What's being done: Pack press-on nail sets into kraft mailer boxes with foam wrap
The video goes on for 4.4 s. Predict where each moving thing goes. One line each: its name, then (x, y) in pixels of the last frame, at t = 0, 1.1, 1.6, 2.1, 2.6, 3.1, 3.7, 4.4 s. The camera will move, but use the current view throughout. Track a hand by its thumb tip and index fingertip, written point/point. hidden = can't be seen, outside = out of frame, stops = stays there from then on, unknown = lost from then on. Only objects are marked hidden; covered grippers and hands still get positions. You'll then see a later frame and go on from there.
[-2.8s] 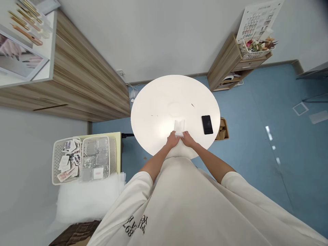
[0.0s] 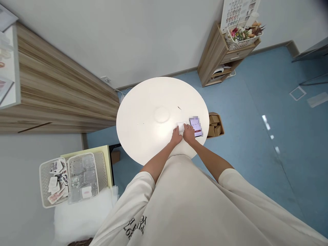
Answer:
white foam-wrapped nail set: (181, 128) (179, 120) stops
left hand: (181, 137)/(178, 126) (147, 152)/(144, 145) (113, 203)/(110, 194) outside outside outside outside outside
right hand: (185, 131)/(184, 124) (161, 144)/(158, 141) (125, 189)/(123, 185) (98, 236)/(95, 233) outside outside outside outside

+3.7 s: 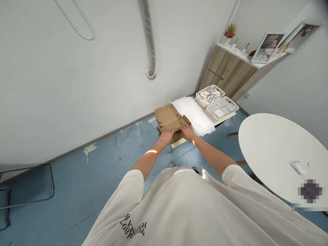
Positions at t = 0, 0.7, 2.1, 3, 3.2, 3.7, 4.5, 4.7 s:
kraft mailer box: (171, 119) (168, 115) (275, 151) (268, 147) (270, 148) (273, 148) stops
left hand: (172, 135)/(173, 134) (169, 129)/(174, 125) (260, 155)/(263, 154) (249, 149)/(257, 148) (252, 149)/(260, 148) (257, 148)/(261, 148) (262, 150)/(263, 151) (259, 148)/(265, 150)
right hand: (182, 132)/(179, 129) (181, 125)/(177, 120) (279, 168)/(276, 163) (268, 159)/(268, 159) (267, 162)/(273, 162) (270, 162)/(276, 161) (284, 155)/(282, 154) (286, 155)/(283, 153)

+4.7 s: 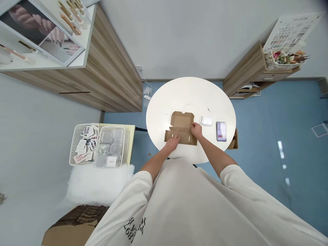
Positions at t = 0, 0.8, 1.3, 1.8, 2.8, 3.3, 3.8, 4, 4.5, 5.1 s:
left hand: (175, 143)/(180, 137) (176, 144)/(181, 138) (176, 144)/(181, 139) (176, 144)/(180, 140) (170, 139)/(169, 134) (176, 143)/(175, 133) (175, 144)/(175, 141) (175, 143)/(174, 140) (173, 142)/(178, 132) (172, 143)/(178, 132)
right hand: (193, 126)/(191, 124) (192, 129)/(191, 126) (194, 130)/(191, 126) (184, 143)/(186, 131) (183, 143)/(186, 131) (183, 143)/(186, 131) (183, 144)/(186, 130) (183, 144)/(186, 130) (183, 143)/(185, 130) (194, 141)/(195, 134)

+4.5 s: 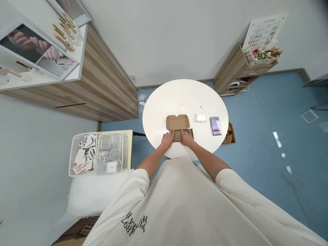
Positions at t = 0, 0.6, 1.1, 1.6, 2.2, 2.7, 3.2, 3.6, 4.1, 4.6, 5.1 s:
white foam-wrapped nail set: (200, 118) (200, 118) (200, 118) (200, 118) (200, 118) (198, 120) (198, 126) (192, 128) (176, 138) (179, 137) (179, 137)
left hand: (171, 141)/(175, 131) (170, 142)/(175, 131) (171, 143)/(175, 131) (172, 144)/(175, 132) (173, 144)/(176, 131) (174, 143)/(175, 131) (174, 143)/(176, 131) (175, 144)/(176, 131) (174, 144)/(175, 133) (174, 144)/(175, 132) (168, 127)/(169, 126)
right hand: (181, 141)/(181, 128) (191, 138)/(191, 131) (186, 136)/(187, 127) (187, 136)/(188, 137) (199, 125)/(199, 123) (199, 120)/(200, 117) (199, 127)/(200, 125) (195, 128)/(196, 127) (180, 138)/(179, 134) (185, 132)/(183, 130) (191, 123)/(189, 123)

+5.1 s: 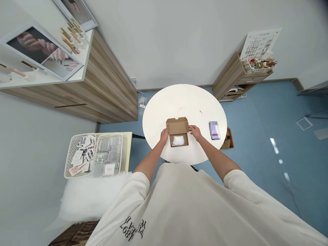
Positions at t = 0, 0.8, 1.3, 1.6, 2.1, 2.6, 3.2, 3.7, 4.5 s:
left hand: (168, 130)/(169, 129) (172, 130)/(173, 130) (172, 145)/(173, 139) (174, 147)/(174, 137) (175, 135)/(174, 130) (173, 133)/(175, 128) (173, 133)/(176, 128) (175, 136)/(176, 128) (175, 140)/(174, 130)
right hand: (190, 126)/(188, 127) (190, 127)/(187, 129) (187, 145)/(186, 140) (187, 146)/(187, 137) (192, 136)/(192, 129) (192, 133)/(191, 129) (192, 133)/(190, 128) (189, 135)/(190, 128) (187, 139)/(191, 129)

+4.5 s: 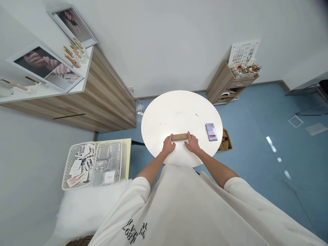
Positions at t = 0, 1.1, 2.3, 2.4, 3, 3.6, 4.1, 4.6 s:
kraft mailer box: (180, 137) (178, 142) (213, 139) (218, 141) (240, 145) (237, 144) (237, 144) hidden
left hand: (173, 143)/(172, 133) (170, 154)/(171, 144) (210, 151)/(212, 144) (216, 152)/(218, 145) (240, 155)/(241, 149) (241, 150)/(240, 144) (233, 146)/(233, 141) (205, 146)/(204, 140)
right hand: (185, 142)/(188, 132) (184, 151)/(183, 145) (222, 151)/(222, 145) (228, 152)/(227, 146) (250, 156)/(249, 151) (253, 153)/(251, 150) (241, 149)/(238, 146) (216, 142)/(212, 139)

